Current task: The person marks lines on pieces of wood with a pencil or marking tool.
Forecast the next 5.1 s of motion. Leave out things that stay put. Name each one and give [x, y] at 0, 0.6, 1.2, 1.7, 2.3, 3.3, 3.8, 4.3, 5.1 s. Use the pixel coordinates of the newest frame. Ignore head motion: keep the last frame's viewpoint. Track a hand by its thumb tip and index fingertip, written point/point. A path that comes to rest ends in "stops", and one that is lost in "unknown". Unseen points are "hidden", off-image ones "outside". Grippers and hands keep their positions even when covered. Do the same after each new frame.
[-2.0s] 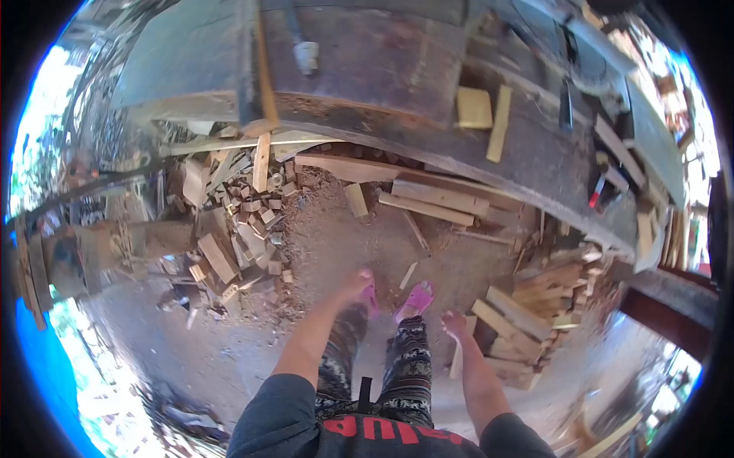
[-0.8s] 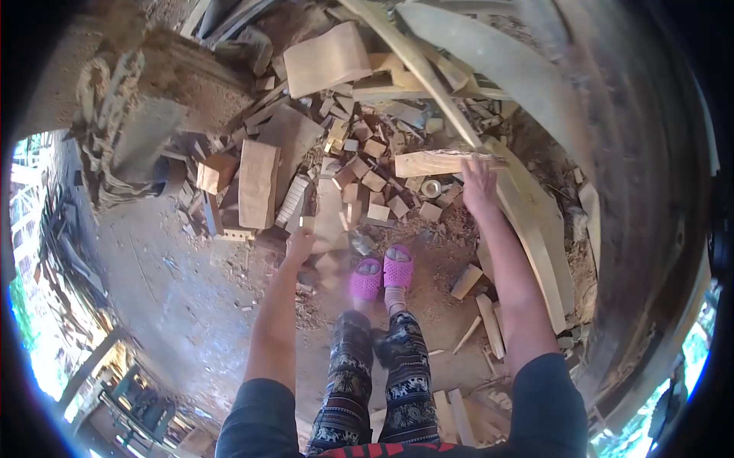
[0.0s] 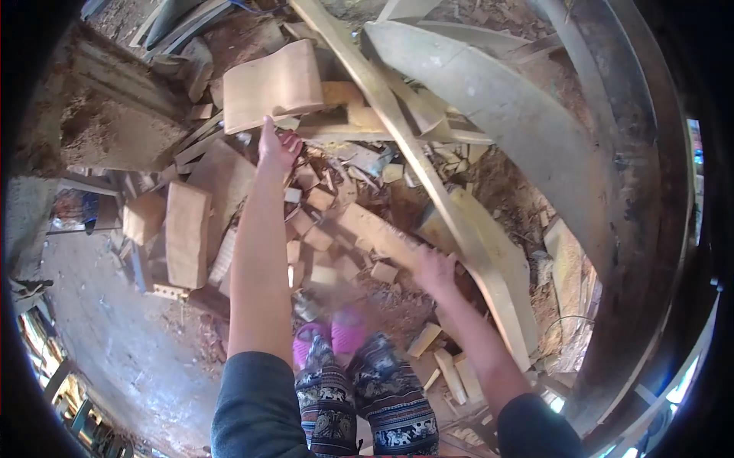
short light wooden plank: [388, 239] [398, 256] [388, 366] outside hidden [698, 287] [710, 220] [692, 148] hidden
wide curved wooden block: [272, 87] [249, 150] [279, 385] hidden hidden hidden hidden hidden hidden
left hand: [264, 116]/[280, 129] [244, 168]/[245, 176] [275, 393]/[261, 384] unknown
right hand: [418, 269]/[424, 253] [388, 314]/[404, 305] [415, 422]/[441, 390] unknown

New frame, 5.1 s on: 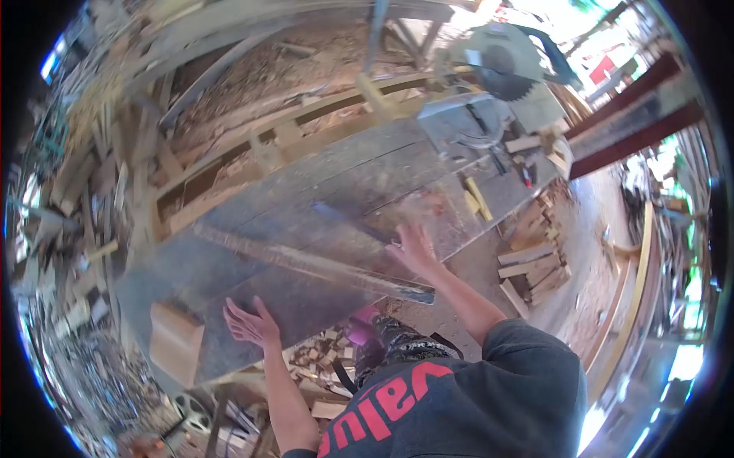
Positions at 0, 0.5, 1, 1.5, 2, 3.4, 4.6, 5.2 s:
long wooden strip with dark edge: [310, 266] [313, 261] [326, 250] [306, 267] [309, 263] [297, 253] [345, 281] [347, 280]
narrow hand saw: [361, 227] [445, 220] [441, 243] [348, 272] [347, 275] [349, 278] [382, 278] [412, 292]
left hand: [254, 300]/[228, 302] [335, 283]/[328, 258] [364, 264]/[346, 246] [314, 269]/[304, 266] [302, 255]/[299, 261] [290, 249]/[286, 253] [353, 282]/[350, 284] [365, 281]/[363, 282]
right hand: [391, 246]/[400, 228] [443, 258]/[444, 259] [452, 295]/[455, 286] [371, 303]/[376, 299] [368, 302]/[376, 297] [368, 296]/[371, 291] [410, 313]/[418, 310] [453, 317]/[458, 314]

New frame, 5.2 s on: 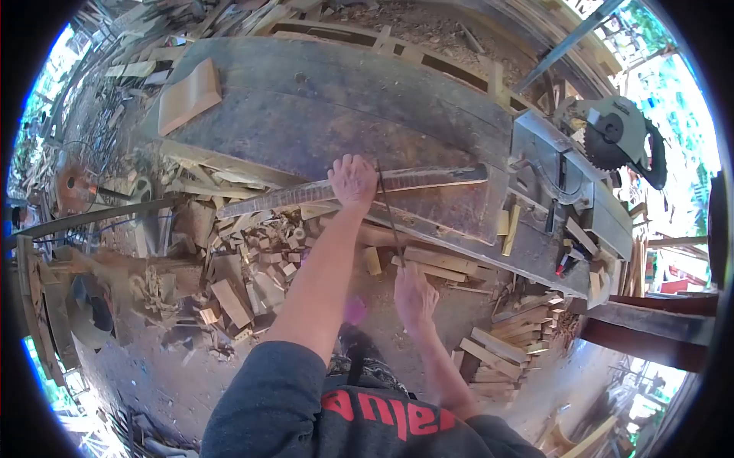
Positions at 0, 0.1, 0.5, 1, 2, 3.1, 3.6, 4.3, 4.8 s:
long wooden strip with dark edge: [350, 188] [353, 187] [366, 191] [369, 193] [369, 190] [369, 189] [370, 180] [371, 182] [364, 166]
narrow hand saw: [390, 218] [402, 239] [396, 198] [394, 195] [389, 190] [395, 214] [402, 215] [454, 287] [417, 198]
left hand: [364, 163]/[361, 166] [364, 161]/[361, 165] [376, 166]/[371, 171] [376, 167]/[370, 171] [378, 167]/[371, 172] [378, 167]/[372, 169] [376, 158]/[370, 163] [392, 179]/[380, 169] [384, 162]/[377, 159]
right hand: [402, 270]/[409, 275] [410, 289]/[416, 293] [401, 230]/[407, 233] [396, 225]/[401, 229] [395, 225]/[398, 226] [396, 241]/[401, 243] [403, 241]/[408, 244] [447, 337]/[452, 341] [412, 250]/[419, 255]

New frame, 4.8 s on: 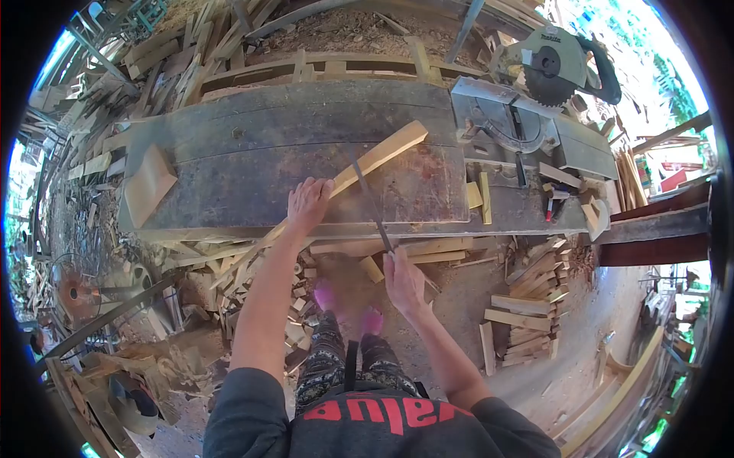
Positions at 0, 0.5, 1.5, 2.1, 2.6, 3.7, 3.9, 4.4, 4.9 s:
long wooden strip with dark edge: [318, 197] [316, 199] [318, 199] [317, 199] [302, 211] [297, 218] [297, 218] [297, 217] [306, 210]
narrow hand saw: [374, 210] [346, 194] [338, 184] [353, 203] [337, 182] [333, 182] [340, 190] [341, 193] [339, 187]
left hand: [333, 187]/[327, 185] [320, 178]/[318, 185] [321, 178]/[318, 188] [321, 179]/[317, 189] [322, 187]/[322, 188] [322, 182]/[320, 188] [321, 181]/[320, 188] [321, 181]/[320, 188] [323, 187]/[321, 190]
right hand: [386, 259]/[395, 260] [361, 222]/[371, 223] [359, 214]/[363, 211] [368, 228]/[373, 226] [355, 213]/[360, 210] [358, 215]/[365, 213] [363, 221]/[368, 220] [364, 222]/[370, 223] [357, 213]/[363, 209]

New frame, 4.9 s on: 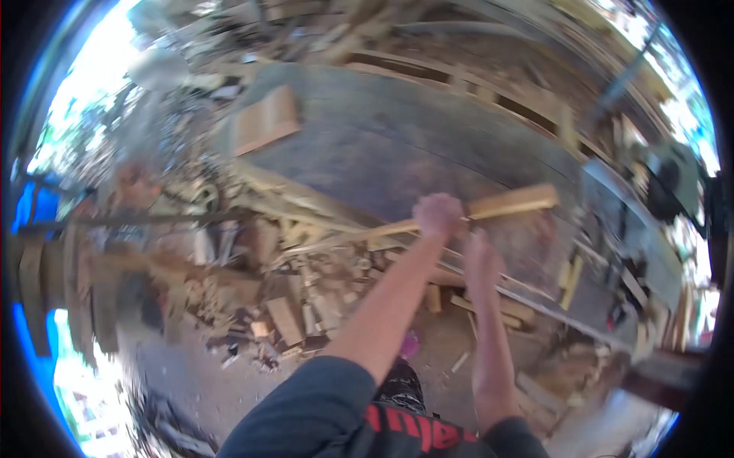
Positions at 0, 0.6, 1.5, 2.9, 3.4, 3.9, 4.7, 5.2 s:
long wooden strip with dark edge: [424, 222] [426, 218] [432, 215] [437, 235] [438, 232] [439, 233] [440, 226] [443, 224]
narrow hand saw: [467, 215] [473, 241] [471, 219] [488, 318] [472, 268] [473, 259] [476, 267] hidden
left hand: [452, 208]/[447, 210] [454, 201]/[444, 207] [454, 200]/[443, 205] [459, 229]/[453, 225] [457, 216]/[450, 217] stops
right hand: [474, 248]/[478, 247] [477, 276]/[481, 275] [475, 252]/[479, 253] [476, 358]/[480, 362] [468, 289]/[475, 291] [471, 287]/[476, 286] [479, 297]/[481, 293] [473, 278]/[475, 273]

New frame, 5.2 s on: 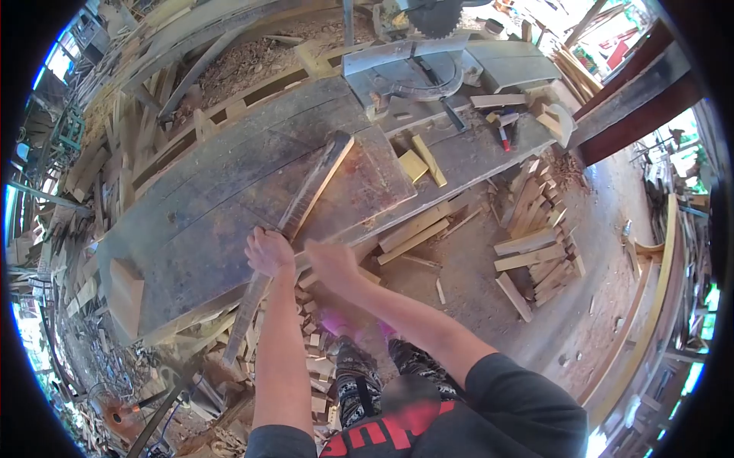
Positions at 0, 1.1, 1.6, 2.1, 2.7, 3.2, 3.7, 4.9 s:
long wooden strip with dark edge: [282, 238] [280, 249] [276, 253] [247, 235] stops
narrow hand saw: hidden hidden [422, 307] [423, 318] [404, 341] [391, 381] [401, 399] [396, 389]
left hand: [267, 233]/[263, 232] [266, 235]/[263, 234] [293, 242]/[273, 234] [287, 263]/[272, 251] [353, 413]/[349, 412] [360, 423]/[365, 421] [365, 433]/[369, 431] [407, 438]/[407, 435]
right hand: [322, 259]/[321, 254] [352, 295]/[359, 291] [454, 350]/[461, 336] [457, 350]/[467, 345] [441, 341]/[446, 329] [417, 378]/[422, 367] [425, 402]/[431, 389] [413, 383]/[413, 371]

